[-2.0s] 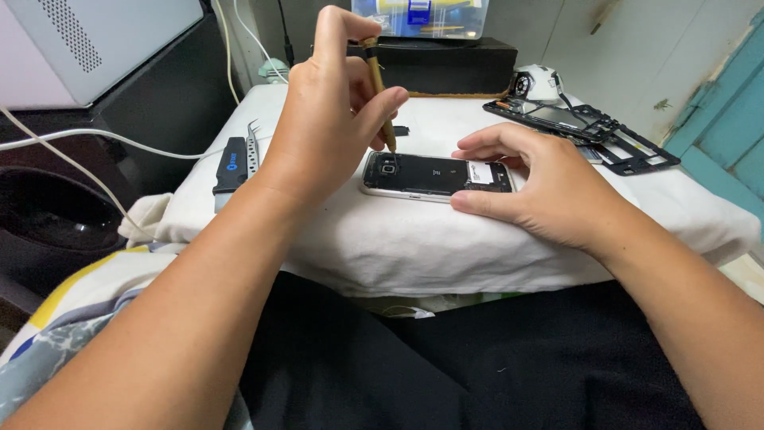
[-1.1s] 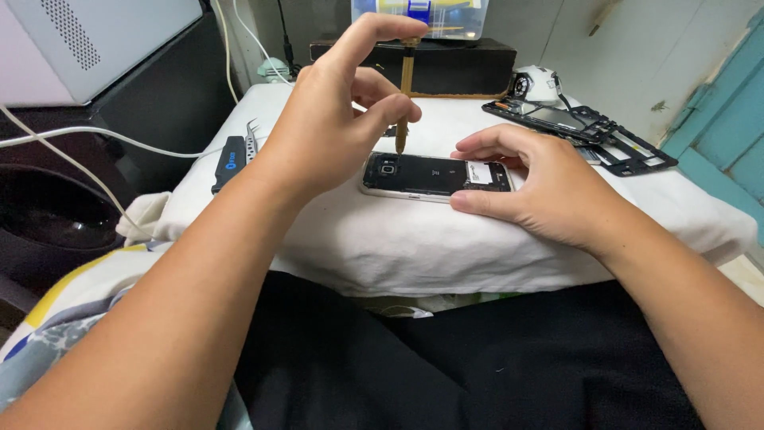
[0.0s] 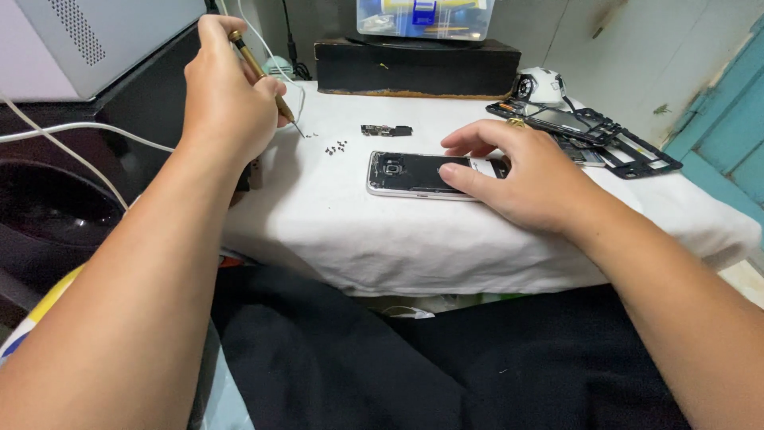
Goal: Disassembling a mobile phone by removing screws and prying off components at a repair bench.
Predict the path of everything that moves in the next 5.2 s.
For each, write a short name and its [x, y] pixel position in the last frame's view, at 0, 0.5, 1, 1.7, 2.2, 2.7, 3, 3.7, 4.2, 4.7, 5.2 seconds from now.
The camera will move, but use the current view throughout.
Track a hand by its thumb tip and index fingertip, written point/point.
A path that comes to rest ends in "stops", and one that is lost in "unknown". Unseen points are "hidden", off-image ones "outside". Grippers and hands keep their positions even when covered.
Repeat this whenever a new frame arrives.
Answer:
gold precision screwdriver: [264, 80] [284, 67] [383, 101] [385, 104] [387, 104] [392, 98] [392, 101] [392, 101] [363, 80] [333, 67] [387, 92]
black smartphone with silver frame: [438, 177] [439, 177] [434, 176] [437, 177] [437, 177] [438, 177] [439, 177] [438, 177] [454, 174] [451, 174] [444, 157]
left hand: [272, 89]/[245, 33] [294, 60]/[254, 26] [391, 83]/[356, 59] [401, 91]/[364, 61] [400, 90]/[364, 59] [403, 92]/[375, 49] [399, 92]/[370, 53] [401, 92]/[374, 54] [371, 66]/[336, 31] [342, 51]/[306, 11] [400, 83]/[380, 33]
right hand: [449, 171]/[442, 151] [440, 159]/[434, 153] [424, 157]/[430, 156] [430, 158]/[438, 163] [431, 159]/[439, 162] [432, 157]/[441, 164] [432, 161]/[444, 164] [432, 159]/[443, 164] [458, 207]/[479, 150] [452, 156]/[465, 114] [436, 196]/[437, 156]

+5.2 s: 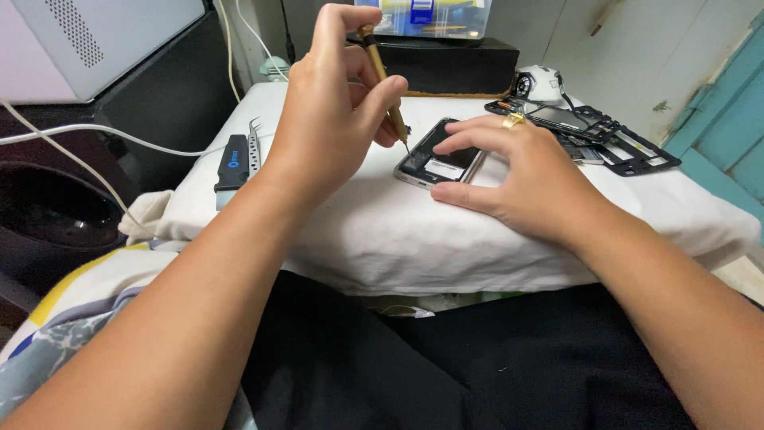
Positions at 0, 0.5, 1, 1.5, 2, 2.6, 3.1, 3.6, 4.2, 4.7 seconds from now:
gold precision screwdriver: [384, 91] [406, 98] [424, 102] [425, 100] [430, 101] [265, 49] [243, 69] [258, 87] [321, 87] [357, 95]
black smartphone with silver frame: [443, 155] [442, 156] [441, 156] [443, 155] [443, 155] [441, 157] [458, 149] [439, 170] [426, 170] [433, 164]
left hand: [398, 82]/[377, 32] [421, 100]/[411, 40] [431, 104]/[446, 34] [432, 104]/[450, 36] [434, 112]/[456, 36] [260, 38]/[226, 5] [241, 64]/[207, 25] [252, 86]/[231, 47] [321, 70]/[299, 29] [360, 78]/[333, 41]
right hand: [435, 195]/[436, 155] [437, 197]/[429, 177] [437, 197]/[431, 177] [440, 196]/[431, 176] [437, 197]/[429, 173] [432, 144]/[450, 130] [446, 178]/[464, 117] [451, 200]/[412, 139] [383, 193]/[378, 149] [393, 164]/[397, 164]

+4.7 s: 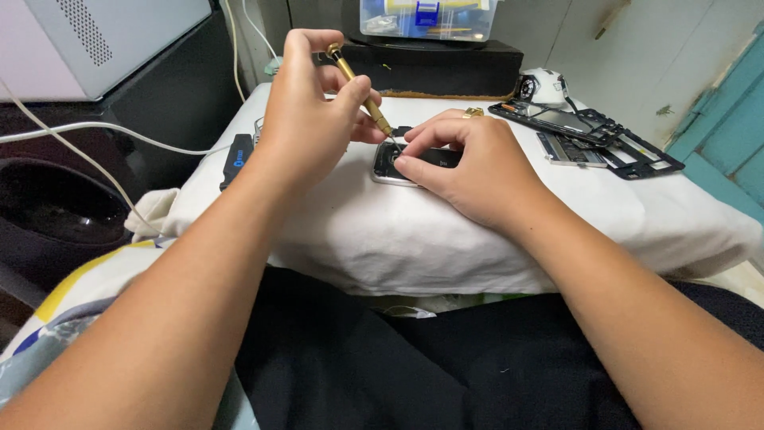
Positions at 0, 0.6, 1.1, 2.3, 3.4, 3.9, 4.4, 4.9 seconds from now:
gold precision screwdriver: [363, 96] [372, 98] [371, 97] [370, 95] [392, 93] [405, 101] [422, 106] [425, 109]
left hand: [366, 78]/[340, 42] [371, 81]/[351, 48] [369, 77]/[348, 46] [369, 77]/[345, 44] [403, 76]/[382, 32] [416, 94]/[413, 42] [434, 106]/[445, 46] [414, 103]/[451, 41]
right hand: [397, 164]/[402, 164] [403, 158]/[412, 168] [407, 158]/[414, 166] [406, 156]/[415, 161] [437, 187]/[426, 147] stops

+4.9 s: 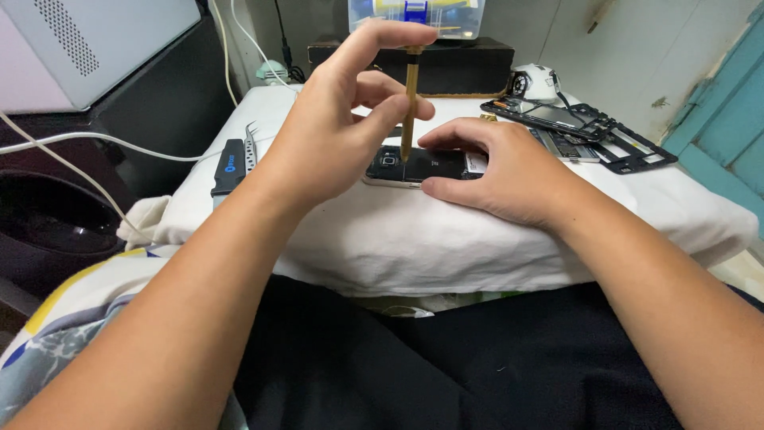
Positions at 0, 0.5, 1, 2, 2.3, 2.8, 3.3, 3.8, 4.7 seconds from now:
gold precision screwdriver: [409, 110] [396, 107] [401, 103] [432, 112] [432, 112] [434, 112] [419, 109] [432, 100] [453, 111]
left hand: [398, 104]/[432, 41] [396, 126]/[407, 46] [409, 109]/[394, 39] [433, 124]/[452, 46] [445, 126]/[451, 49] [416, 115]/[457, 41] [423, 121]/[431, 48] [441, 101]/[430, 29] [468, 114]/[461, 43]
right hand: [428, 186]/[419, 147] [442, 160]/[424, 134] [459, 158]/[438, 127] [458, 161]/[440, 125] [457, 159]/[439, 128] [459, 160]/[436, 117] [463, 163]/[441, 126] [462, 162]/[445, 125] [467, 165]/[439, 133]

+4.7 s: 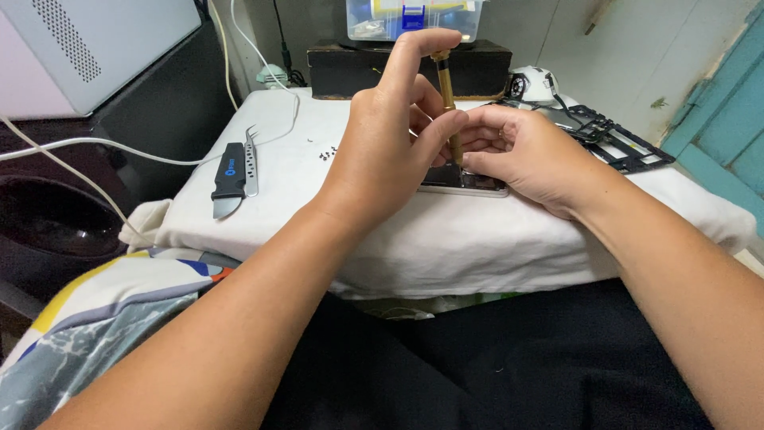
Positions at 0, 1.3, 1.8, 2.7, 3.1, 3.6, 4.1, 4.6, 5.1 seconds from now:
gold precision screwdriver: [450, 113] [453, 115] [468, 118] [455, 116] [472, 120] [473, 121] [468, 119] [459, 112] [334, 68]
left hand: [465, 117]/[458, 47] [472, 118]/[462, 47] [465, 126]/[490, 49] [471, 118]/[467, 46] [474, 131]/[499, 52] [452, 121]/[500, 46] [463, 119]/[491, 49] [470, 120]/[474, 39] [344, 74]/[310, 24]
right hand: [465, 167]/[438, 135] [467, 167]/[439, 139] [470, 165]/[455, 149] [465, 166]/[440, 137] [468, 164]/[472, 153] [460, 166]/[448, 143] [468, 165]/[442, 142] [465, 164]/[443, 142] [426, 193]/[422, 147]

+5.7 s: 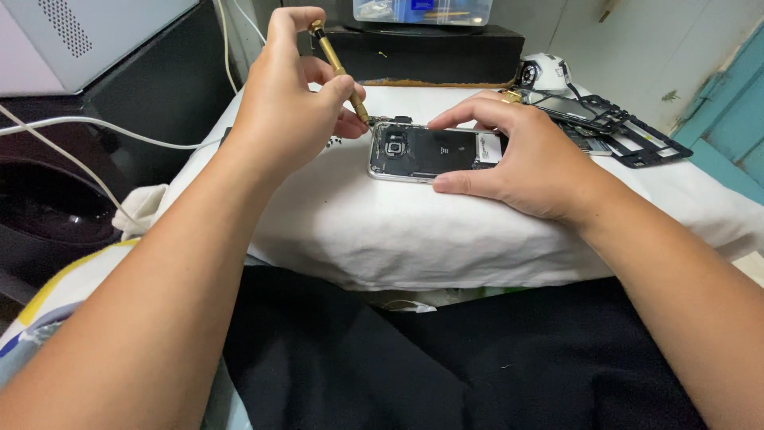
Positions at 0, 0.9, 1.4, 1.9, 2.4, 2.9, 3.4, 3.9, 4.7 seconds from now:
gold precision screwdriver: [344, 79] [351, 80] [357, 81] [346, 92] [342, 96] [342, 97] [350, 92] [363, 87] [380, 77]
left hand: [346, 86]/[323, 25] [352, 86]/[335, 24] [355, 90]/[346, 24] [356, 94]/[327, 49] [348, 95]/[321, 58] [348, 97]/[324, 55] [362, 92]/[334, 46] [372, 87]/[353, 28] [382, 88]/[392, 13]
right hand: [436, 187]/[429, 130] [437, 183]/[431, 144] [437, 182]/[433, 147] stops

